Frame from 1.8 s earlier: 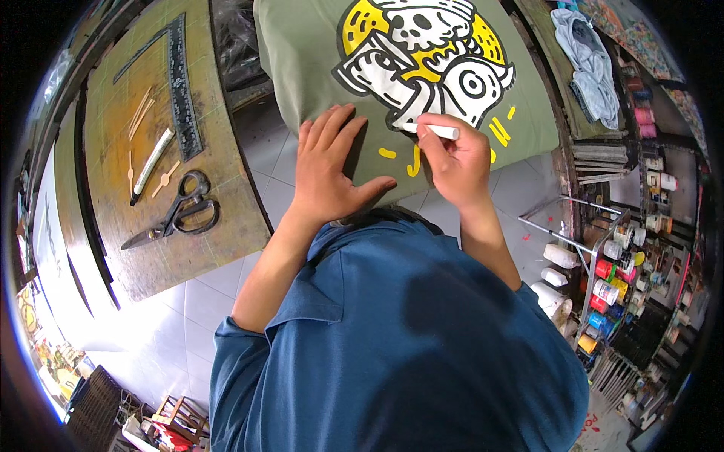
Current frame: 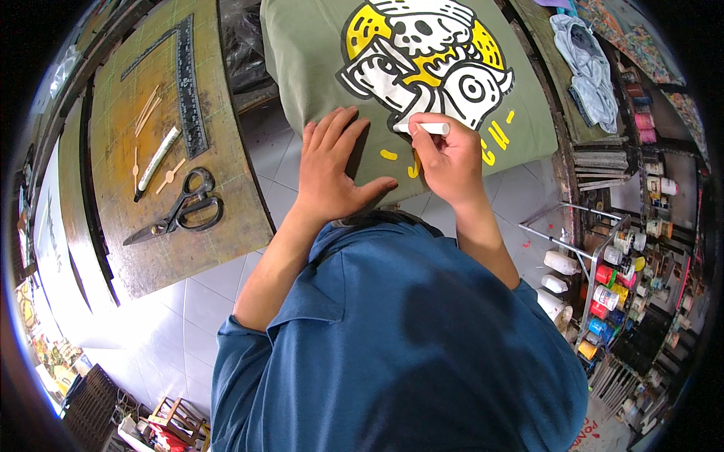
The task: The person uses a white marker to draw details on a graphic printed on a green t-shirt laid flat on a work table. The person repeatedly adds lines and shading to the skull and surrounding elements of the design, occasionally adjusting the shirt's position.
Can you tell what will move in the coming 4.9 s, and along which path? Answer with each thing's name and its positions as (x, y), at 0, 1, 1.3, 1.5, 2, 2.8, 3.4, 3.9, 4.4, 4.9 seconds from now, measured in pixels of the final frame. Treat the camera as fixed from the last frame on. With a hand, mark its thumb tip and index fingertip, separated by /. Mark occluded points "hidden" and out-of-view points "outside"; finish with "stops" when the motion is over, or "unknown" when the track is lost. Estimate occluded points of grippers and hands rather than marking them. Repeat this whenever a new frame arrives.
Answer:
white marker: (423, 128) (499, 124) (497, 129) (498, 131) (495, 131) (554, 134) (543, 126) (543, 128) (550, 128) (517, 42)
right hand: (414, 128)/(411, 123) (485, 116)/(481, 109) (493, 124)/(488, 114) (491, 126)/(487, 116) (482, 126)/(479, 116) (551, 131)/(551, 123) (537, 124)/(544, 118) (538, 127)/(543, 120) (546, 126)/(547, 120) (515, 45)/(507, 36)

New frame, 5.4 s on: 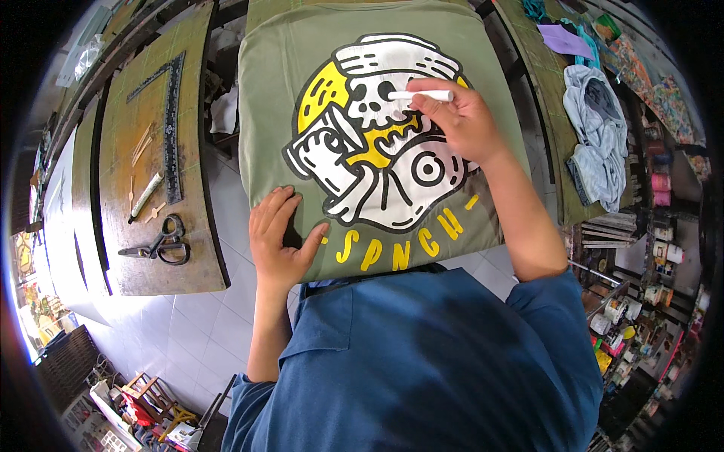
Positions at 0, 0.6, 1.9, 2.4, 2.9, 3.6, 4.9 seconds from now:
white marker: (421, 96) (402, 112) (399, 114) (398, 72) (380, 71) (378, 71) (390, 91)
right hand: (416, 102)/(408, 90) (395, 117)/(390, 107) (389, 117)/(385, 110) (391, 72)/(385, 68) (371, 71)/(373, 69) (368, 70)/(370, 69) (382, 91)/(381, 88)

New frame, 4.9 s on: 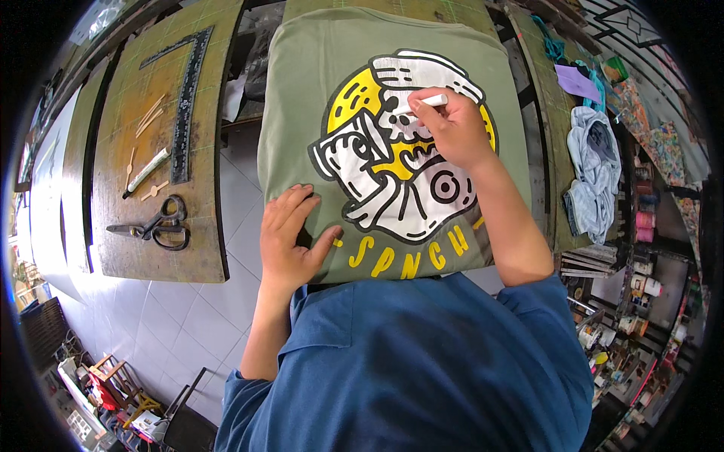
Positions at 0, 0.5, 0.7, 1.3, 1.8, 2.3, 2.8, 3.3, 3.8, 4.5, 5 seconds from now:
white marker: (421, 104) (413, 104) (415, 102) (414, 101) (407, 106) (463, 80) (449, 86) (436, 85) (435, 84) (434, 71) (425, 67)
right hand: (414, 102)/(411, 99) (402, 103)/(404, 96) (403, 103)/(404, 101) (401, 103)/(403, 100) (399, 107)/(399, 102) (455, 79)/(450, 74) (446, 85)/(440, 79) (425, 84)/(423, 80) (425, 84)/(423, 82) (422, 70)/(420, 70) (415, 70)/(415, 71)

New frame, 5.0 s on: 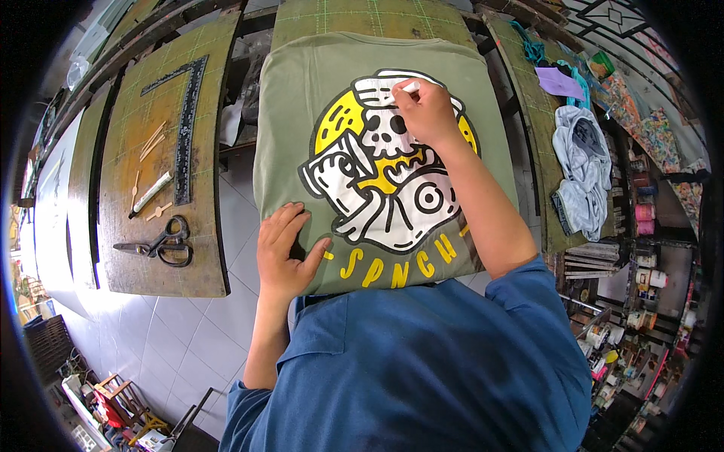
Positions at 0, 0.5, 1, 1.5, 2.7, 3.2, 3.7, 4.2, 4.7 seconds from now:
white marker: (405, 88) (414, 88) (412, 92) (397, 89) (388, 91) (487, 114) (434, 168) (389, 190) (485, 232)
right hand: (395, 92)/(396, 93) (404, 89)/(405, 90) (402, 93)/(404, 94) (386, 90)/(390, 92) (377, 92)/(379, 92) (487, 113)/(481, 104) (441, 166)/(432, 157) (395, 186)/(390, 176) (493, 232)/(490, 220)

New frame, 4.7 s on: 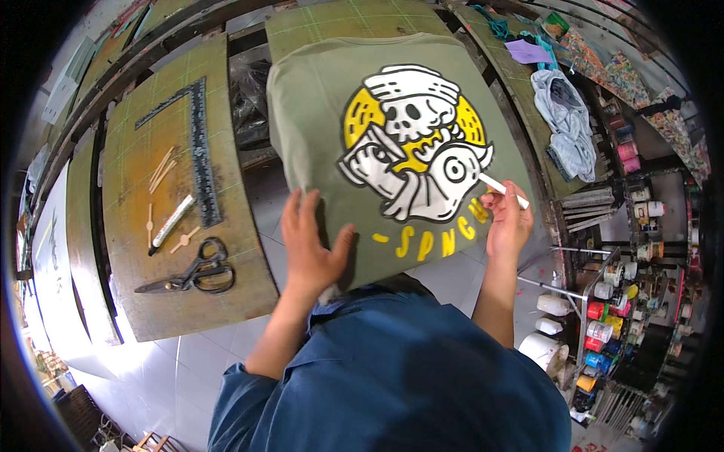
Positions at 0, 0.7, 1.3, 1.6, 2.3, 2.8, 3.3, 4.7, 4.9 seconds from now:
white marker: (503, 190) (522, 164) (488, 87) (464, 83) (460, 86) (459, 87) (461, 87) (476, 81) (502, 98)
left hand: (347, 228)/(315, 193) (334, 180)/(309, 163) stops
right hand: (511, 188)/(505, 179) (526, 162)/(521, 156) (490, 87)/(482, 82) (460, 81)/(454, 81) (456, 84)/(452, 83) (457, 84)/(453, 83) (459, 84)/(454, 83) (475, 79)/(470, 74) (506, 97)/(497, 89)

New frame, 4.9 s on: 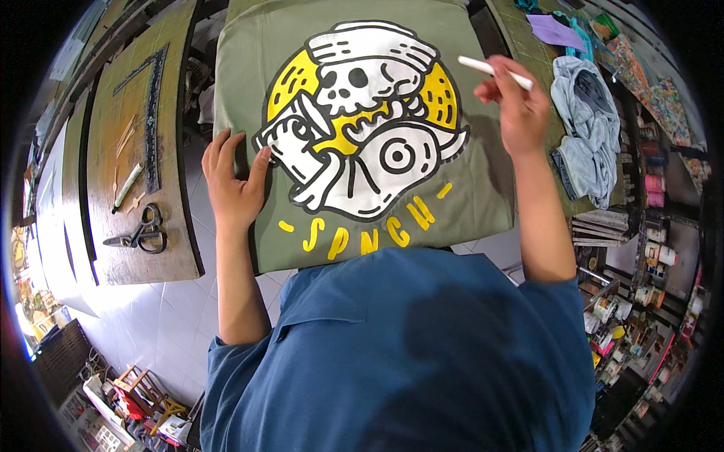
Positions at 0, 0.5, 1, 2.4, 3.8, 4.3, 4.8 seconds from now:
white marker: (496, 72) (495, 118) (495, 121) (388, 82) (381, 78) (410, 76) (393, 80)
right hand: (499, 70)/(491, 59) (500, 115)/(492, 107) (498, 119)/(492, 109) (377, 86)/(377, 81) (369, 77)/(370, 74) (390, 81)/(388, 80) (386, 79)/(380, 72)

